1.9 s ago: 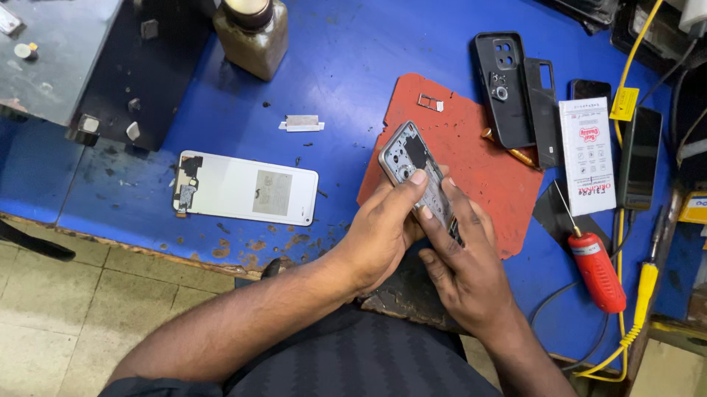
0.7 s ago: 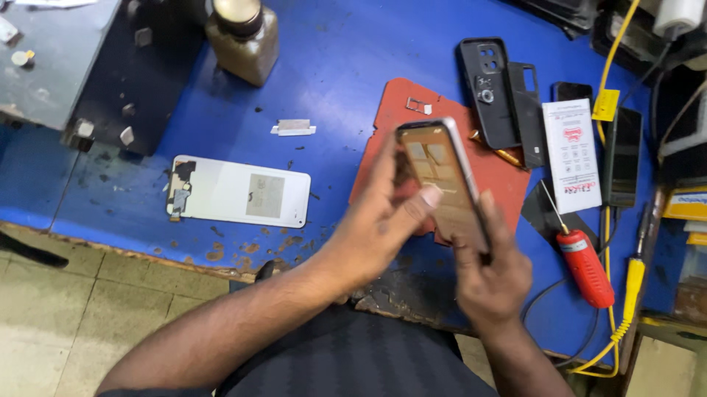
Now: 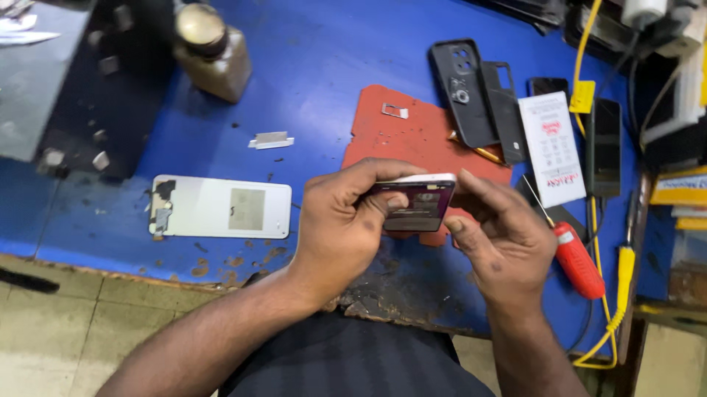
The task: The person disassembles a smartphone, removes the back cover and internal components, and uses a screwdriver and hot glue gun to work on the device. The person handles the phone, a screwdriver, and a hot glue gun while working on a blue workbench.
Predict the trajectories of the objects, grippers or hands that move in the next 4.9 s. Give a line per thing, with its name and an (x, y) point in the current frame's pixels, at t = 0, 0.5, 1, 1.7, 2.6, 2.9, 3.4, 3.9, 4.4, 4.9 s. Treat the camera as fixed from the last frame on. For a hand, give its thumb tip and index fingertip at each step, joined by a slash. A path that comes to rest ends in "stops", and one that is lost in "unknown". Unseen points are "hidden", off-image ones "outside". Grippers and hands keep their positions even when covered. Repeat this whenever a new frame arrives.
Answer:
smartphone with back cover removed: (415, 203) (422, 211) (381, 196) (375, 190) (459, 202) (455, 213) (450, 214) (423, 206) (399, 180) (405, 181)
left hand: (399, 196)/(418, 182) (412, 198)/(426, 184) (382, 188)/(365, 170) (351, 173)/(319, 148) (449, 227)/(463, 183) (423, 204)/(456, 191) (438, 199)/(452, 195) (426, 192)/(427, 192) (397, 174)/(372, 158) (374, 170)/(354, 151)
right hand: (452, 222)/(471, 180) (440, 215)/(461, 192) (414, 218)/(428, 205) (416, 232)/(436, 212) (473, 213)/(493, 191) (461, 220)/(490, 194) (459, 216)/(485, 209) (441, 197)/(457, 196) (431, 202)/(448, 193) (440, 218)/(457, 197)

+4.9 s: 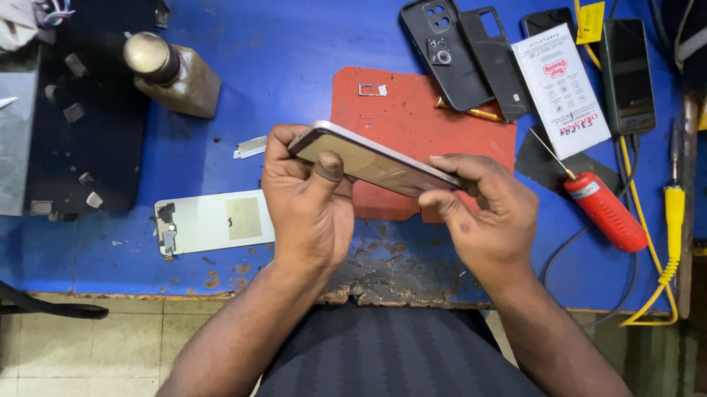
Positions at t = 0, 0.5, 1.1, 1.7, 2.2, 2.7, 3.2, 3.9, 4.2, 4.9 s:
smartphone with back cover removed: (373, 161) (425, 185) (428, 133) (422, 151) (391, 158) (401, 166) (403, 167) (411, 215) (398, 222) (256, 149)
left hand: (328, 157)/(312, 140) (371, 189)/(376, 170) (391, 182)/(406, 172) (394, 184)/(400, 160) (385, 156)/(384, 130) (362, 147)/(392, 141) (358, 146)/(391, 143) (374, 241)/(398, 201) (368, 241)/(389, 214) (293, 171)/(292, 147)
right hand: (425, 193)/(440, 168) (469, 196)/(490, 173) (443, 169)/(442, 135) (438, 187)/(437, 145) (427, 199)/(439, 140) (436, 181)/(410, 171) (454, 177)/(412, 175) (435, 227)/(428, 212) (438, 233)/(437, 196) (373, 98)/(377, 89)

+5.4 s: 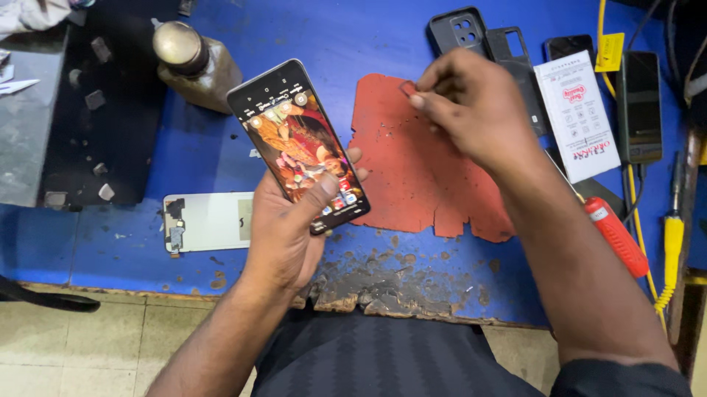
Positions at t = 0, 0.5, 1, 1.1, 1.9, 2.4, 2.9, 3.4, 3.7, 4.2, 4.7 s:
smartphone with back cover removed: (300, 148) (346, 186) (347, 188) (348, 187) (434, 211) (428, 201) stops
SIM card tray: (412, 92) (468, 203) (465, 207) (461, 212) hidden hidden hidden hidden hidden hidden hidden
gold precision screwdriver: (502, 126) (502, 126) (502, 126) (502, 126) (502, 126) (502, 126) (492, 139) (536, 155) (399, 155) (435, 186) (442, 215)
left hand: (330, 179)/(324, 146) (402, 224)/(391, 190) (413, 223)/(399, 189) (412, 224)/(398, 188) (421, 215)/(418, 182) (392, 238)/(410, 199) (417, 336)/(426, 311) (338, 243)/(346, 235) (320, 208)/(329, 199) (367, 224)/(360, 202) (377, 230)/(368, 220)
right hand: (414, 98)/(424, 91) (457, 221)/(495, 195) (450, 223)/(485, 210) (445, 225)/(473, 215) (445, 251)/(455, 203) (449, 242)/(453, 199) (506, 150)/(509, 145) (506, 168)/(550, 121) (386, 165)/(409, 131) (420, 200)/(452, 158) (427, 225)/(462, 193)

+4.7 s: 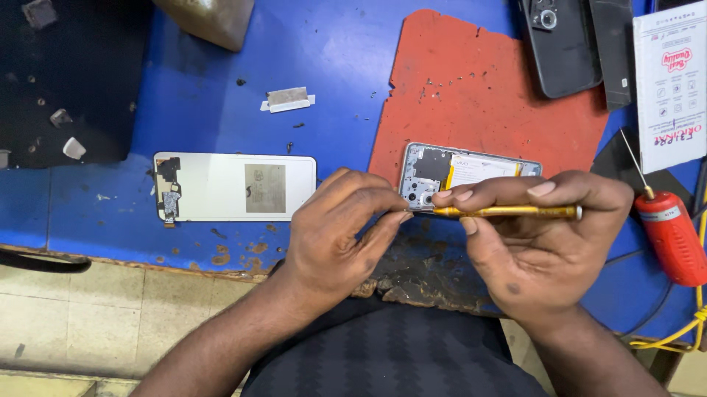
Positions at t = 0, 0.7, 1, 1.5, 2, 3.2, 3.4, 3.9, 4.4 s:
gold precision screwdriver: (499, 212) (498, 221) (489, 223) (498, 207) (469, 207) (430, 202) (430, 202) (437, 203) (421, 100)
left hand: (405, 215)/(398, 205) (407, 216)/(401, 209) (405, 213)/(400, 204) (410, 227)/(408, 169) (398, 216)/(397, 136) (394, 218)/(390, 137) (396, 218)/(389, 138) (401, 216)/(392, 131) (325, 162)/(314, 112)
right hand: (473, 218)/(535, 189) (468, 226)/(528, 202) (455, 226)/(515, 204) (468, 217)/(527, 189) (442, 212)/(477, 190) (414, 213)/(436, 203) (419, 213)/(438, 207) (415, 216)/(431, 184) (393, 117)/(421, 83)

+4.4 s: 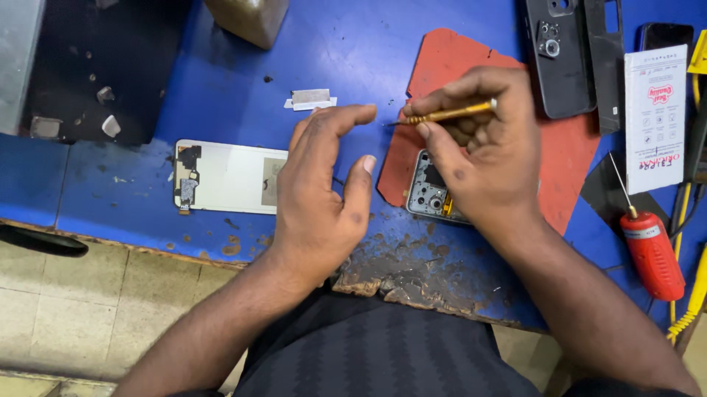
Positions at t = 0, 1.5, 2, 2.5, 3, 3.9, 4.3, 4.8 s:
gold precision screwdriver: (447, 114) (488, 158) (464, 154) (461, 150) (481, 145) (495, 103) (506, 165) (491, 192)
left hand: (366, 158)/(367, 110) (421, 220)/(414, 165) (423, 221)/(417, 165) (422, 220)/(417, 165) (423, 219)/(419, 164) (389, 168)/(383, 140) (410, 184)/(410, 171) (417, 200)/(419, 169)
right hand: (428, 124)/(461, 96) (463, 152)/(504, 137) (463, 164)/(488, 147) (451, 154)/(473, 136) (452, 149)/(474, 131) (470, 114)/(523, 76) (477, 178)/(538, 139) (460, 198)/(516, 166)

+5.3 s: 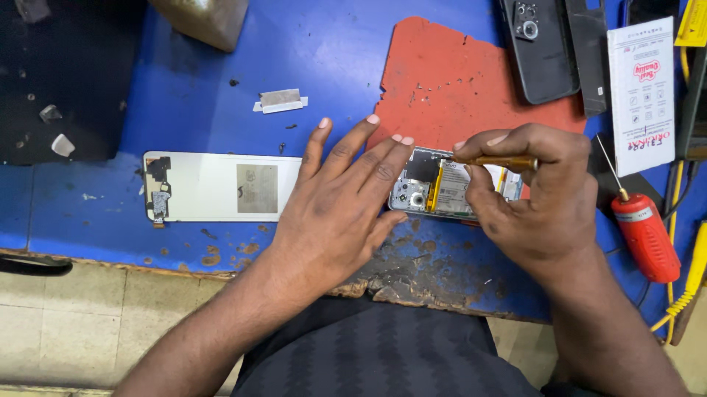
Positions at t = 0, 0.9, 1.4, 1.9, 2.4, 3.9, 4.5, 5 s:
gold precision screwdriver: (495, 161) (483, 158) (477, 156) (452, 55) (481, 152) (451, 223) (447, 216) (443, 210)
left hand: (401, 217)/(404, 141) (402, 219)/(407, 145) (400, 220)/(406, 143) (395, 188)/(380, 137) (385, 184)/(376, 157) (402, 217)/(410, 150) stops
right hand: (470, 164)/(513, 142) (461, 171)/(475, 158) (457, 165)/(476, 142) (426, 61)/(467, 19) (456, 162)/(512, 126) (452, 222)/(478, 213) (444, 242)/(458, 231) (432, 221)/(453, 213)

